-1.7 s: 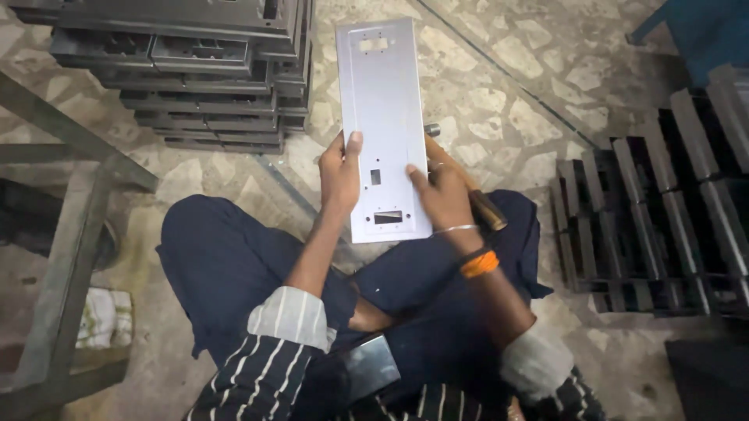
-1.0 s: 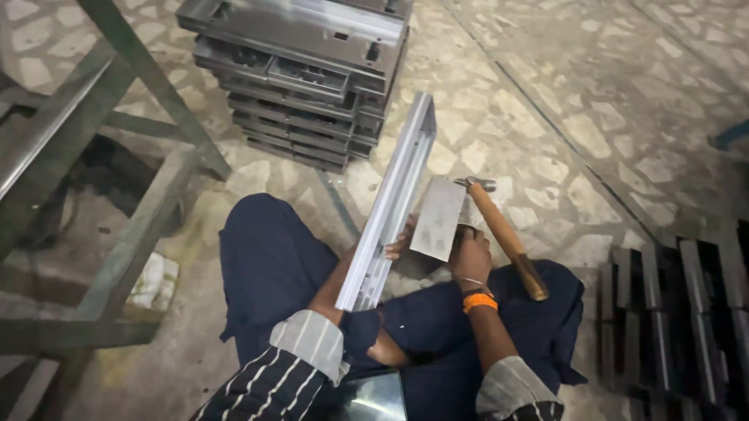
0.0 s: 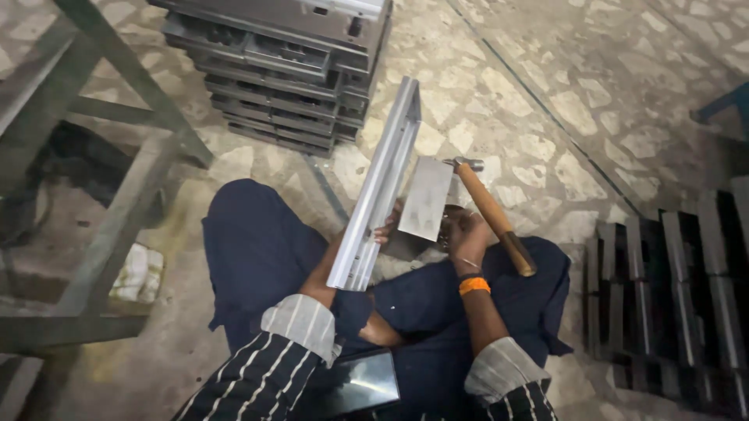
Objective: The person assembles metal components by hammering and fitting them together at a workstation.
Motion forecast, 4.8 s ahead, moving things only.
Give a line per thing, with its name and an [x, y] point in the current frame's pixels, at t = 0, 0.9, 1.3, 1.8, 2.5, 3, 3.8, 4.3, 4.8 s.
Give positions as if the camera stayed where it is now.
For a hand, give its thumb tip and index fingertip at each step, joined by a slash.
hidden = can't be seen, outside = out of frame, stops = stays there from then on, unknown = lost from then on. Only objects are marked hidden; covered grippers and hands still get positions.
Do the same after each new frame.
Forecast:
silver metal panel with cutouts: [377, 185] [365, 185] [364, 182] [360, 181] [363, 184] [364, 180] [417, 185] [423, 182] [424, 182]
left hand: [360, 193]/[384, 204] [360, 209]/[389, 211] [353, 206]/[387, 208] [354, 201]/[384, 207] [358, 207]/[387, 210] [362, 206]/[385, 209] [402, 183]/[402, 164] [408, 186]/[401, 155] [409, 187]/[403, 156]
right hand: [452, 220]/[450, 218] [397, 235]/[395, 227] [430, 245]/[440, 239] [427, 246]/[432, 242] [412, 210]/[420, 196] [418, 219]/[437, 201] [425, 268]/[443, 248] stops

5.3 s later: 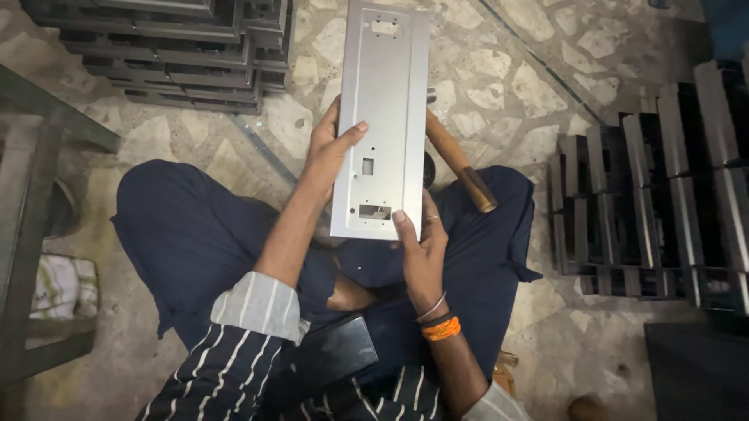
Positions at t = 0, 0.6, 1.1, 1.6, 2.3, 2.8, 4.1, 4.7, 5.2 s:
wooden-handled hammer: [455, 157] [455, 157] [455, 157] [455, 157] [448, 147] [516, 116] [426, 200] [440, 194] [440, 204]
left hand: [367, 126]/[357, 90] [364, 126]/[355, 91] [364, 125]/[353, 91] [365, 126]/[358, 94] [367, 127]/[360, 96] [368, 124]/[365, 97] [372, 124]/[371, 96] stops
right hand: [399, 212]/[412, 189] [400, 210]/[413, 187] [401, 211]/[412, 186] [404, 210]/[415, 187] [428, 149]/[448, 134] [487, 136]/[503, 126] [428, 204]/[453, 189] [429, 203]/[450, 197] [436, 199]/[461, 194]

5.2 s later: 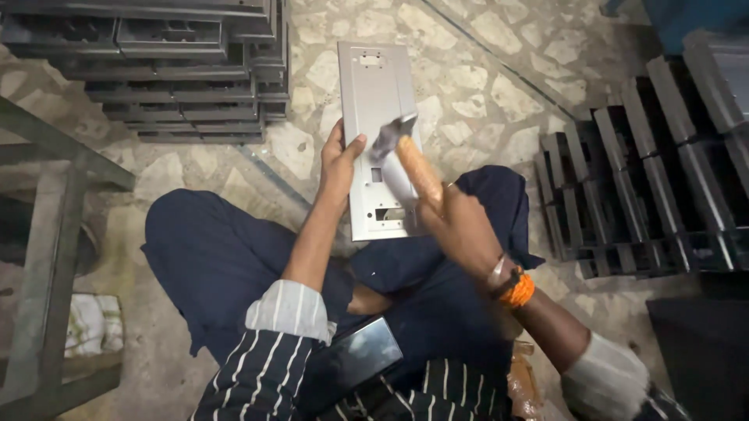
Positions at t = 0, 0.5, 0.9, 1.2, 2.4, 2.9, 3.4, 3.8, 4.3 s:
silver metal panel with cutouts: [380, 140] [376, 137] [378, 140] [379, 138] [381, 143] [379, 134] [393, 107] [388, 107] [343, 99]
wooden-handled hammer: [424, 181] [411, 206] [503, 169] [438, 161] [465, 168] [440, 150] [470, 179] stops
left hand: [364, 138]/[358, 116] [359, 136]/[354, 115] [361, 137]/[355, 117] [362, 135]/[357, 114] [362, 142]/[355, 120] [357, 137]/[350, 115] [354, 122]/[353, 89] [360, 114]/[356, 87] [324, 102]/[330, 76]
right hand: [426, 196]/[448, 190] [407, 230]/[431, 224] [470, 202]/[469, 185] [431, 193]/[459, 186] [450, 168]/[457, 182] [438, 156]/[443, 152] [440, 161]/[414, 150] [424, 181]/[401, 145] [403, 149]/[385, 128]

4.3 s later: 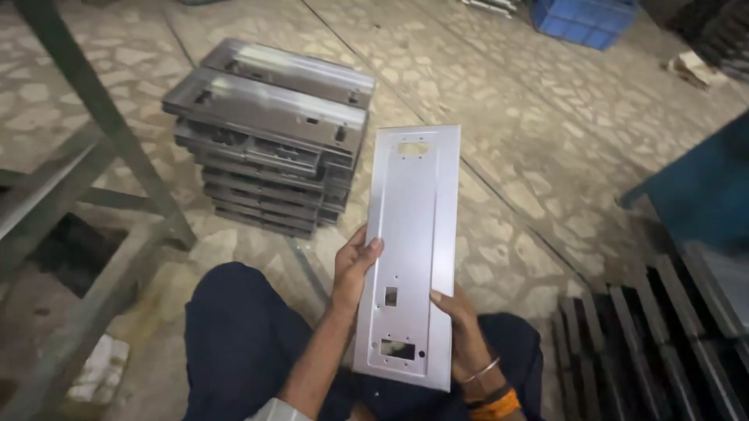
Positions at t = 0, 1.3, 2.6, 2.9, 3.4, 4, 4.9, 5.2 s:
silver metal panel with cutouts: [410, 255] [245, 75] [249, 80] [265, 114] [265, 114] hidden hidden hidden
left hand: [379, 241]/[387, 222] [212, 128]/[226, 118] [216, 142]/[211, 136] [278, 186]/[276, 180] [406, 247]/[393, 229] [384, 273]/[389, 266] [384, 279]/[386, 272] [383, 284]/[385, 276]
right hand: [437, 294]/[422, 270] [231, 137]/[225, 113] [248, 149]/[240, 126] [295, 194]/[296, 173] [443, 263]/[444, 258] [423, 297]/[424, 287] [432, 306]/[430, 300] [434, 304]/[430, 298]

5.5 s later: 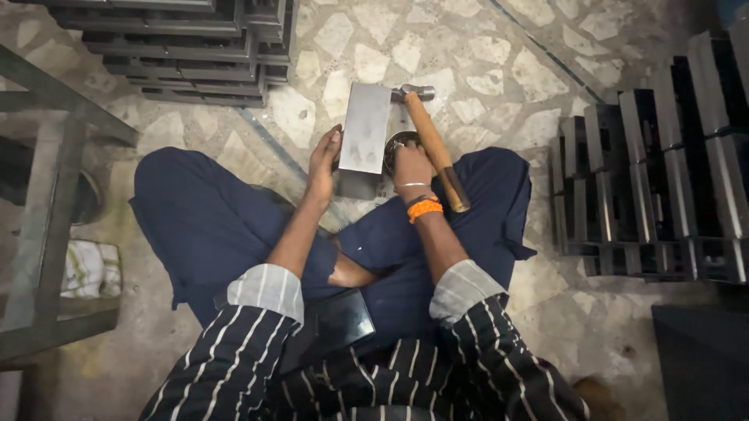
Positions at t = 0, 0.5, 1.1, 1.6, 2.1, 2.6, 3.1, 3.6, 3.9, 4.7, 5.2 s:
left hand: [334, 135]/[340, 127] [332, 137]/[339, 126] [336, 140]/[332, 122] [335, 139]/[332, 123] [335, 139]/[333, 124] [336, 135]/[334, 124] [335, 135]/[334, 124] [339, 137]/[337, 121] [337, 133]/[336, 119] [336, 134]/[335, 118] [329, 107]/[328, 94]
right hand: [401, 163]/[400, 153] [404, 159]/[404, 155] [358, 160]/[359, 154] [351, 161]/[359, 151] [382, 161]/[371, 149] [372, 159]/[369, 137] [373, 154]/[380, 137] [565, 196]/[556, 129] [582, 213]/[588, 159] [577, 220]/[615, 200] [623, 201]/[629, 199]

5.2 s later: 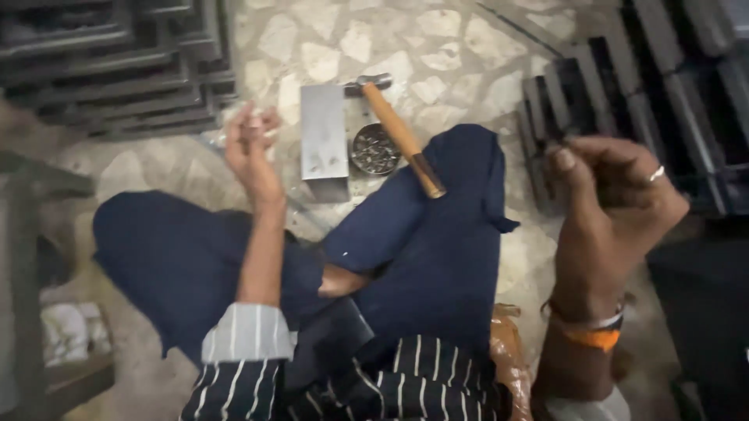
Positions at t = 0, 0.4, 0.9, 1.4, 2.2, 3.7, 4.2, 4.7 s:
silver metal panel with cutouts: hidden outside outside [746, 120] [435, 22] [318, 51] [294, 67] [295, 71]
left hand: [257, 120]/[254, 107] [438, 103]/[437, 73] [621, 146]/[621, 123] [591, 122]/[597, 129] [382, 55]/[385, 34] [315, 98]/[299, 68] [298, 106]/[285, 88] [298, 106]/[288, 92]
right hand: [564, 157]/[570, 154] [699, 153]/outside [676, 155]/outside [627, 171]/[666, 132] [503, 126]/[496, 77] [360, 165]/[365, 139] [351, 170]/[361, 133] [349, 170]/[360, 134]

